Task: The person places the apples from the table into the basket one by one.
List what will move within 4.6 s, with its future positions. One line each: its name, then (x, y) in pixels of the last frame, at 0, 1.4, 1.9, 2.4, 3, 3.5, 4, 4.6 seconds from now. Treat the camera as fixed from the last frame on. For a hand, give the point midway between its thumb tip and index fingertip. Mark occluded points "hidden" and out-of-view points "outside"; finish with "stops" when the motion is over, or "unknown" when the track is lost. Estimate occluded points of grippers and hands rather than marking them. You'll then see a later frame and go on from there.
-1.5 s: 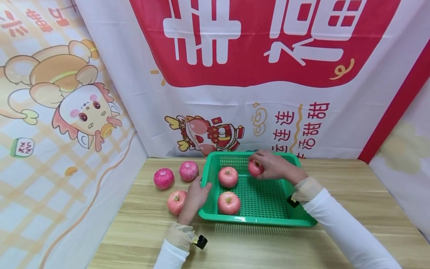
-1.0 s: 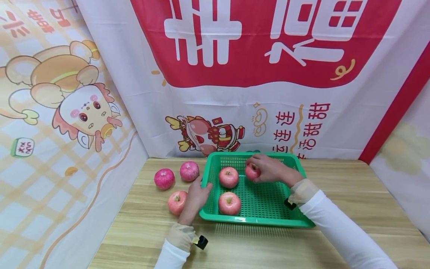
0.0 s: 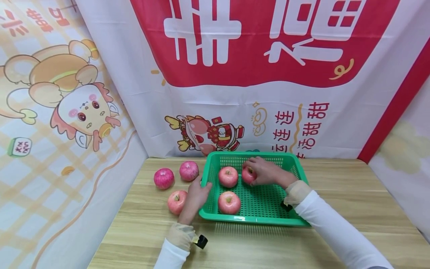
right hand: (243, 177) (243, 178) (243, 176) (245, 172) (256, 168) (269, 166) (284, 168) (292, 173)

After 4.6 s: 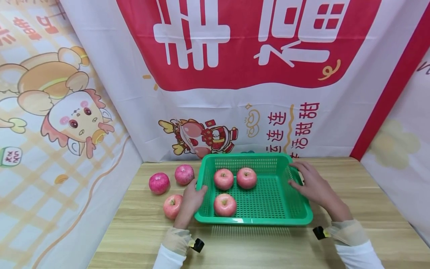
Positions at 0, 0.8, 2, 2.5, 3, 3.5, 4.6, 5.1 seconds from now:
left hand: (201, 181) (201, 182) (200, 183) (200, 186) (197, 186) (187, 189) (179, 202) (179, 203)
right hand: (285, 173) (291, 177) (292, 181) stops

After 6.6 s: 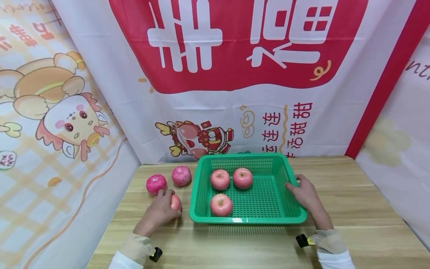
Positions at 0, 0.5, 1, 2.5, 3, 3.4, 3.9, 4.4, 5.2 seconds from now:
pinkish-red apple: (171, 205) (171, 201) (174, 196) (185, 185) (195, 183) (201, 182) (209, 183) (215, 183) (222, 185)
left hand: (174, 202) (176, 198) (178, 192) (191, 184) (200, 181) (207, 182) (213, 182) (220, 183) (226, 185)

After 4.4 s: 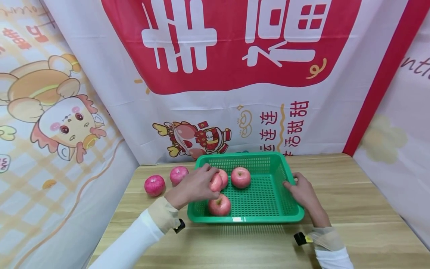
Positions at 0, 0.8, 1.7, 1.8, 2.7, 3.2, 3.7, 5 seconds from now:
pinkish-red apple: (212, 183) (219, 185) (230, 187) (230, 188) (245, 194) (247, 199) (245, 203) (245, 202)
left hand: (217, 183) (224, 185) (234, 188) (236, 188) (247, 198) (248, 202) stops

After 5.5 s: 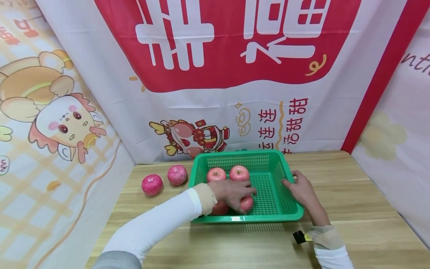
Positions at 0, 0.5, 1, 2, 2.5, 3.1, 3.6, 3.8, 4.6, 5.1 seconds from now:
left hand: (247, 203) (248, 199) (238, 186) (218, 167) (208, 163) (199, 161) (192, 161) (190, 162) (182, 164) (181, 168)

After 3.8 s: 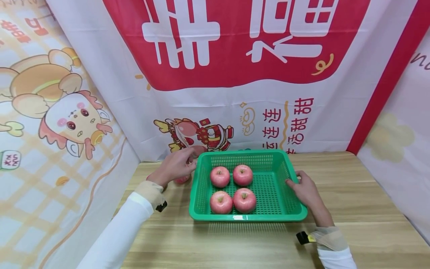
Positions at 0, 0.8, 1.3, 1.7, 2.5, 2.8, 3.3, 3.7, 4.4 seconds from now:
left hand: (194, 160) (186, 162) (185, 166) (185, 168) (185, 172) stops

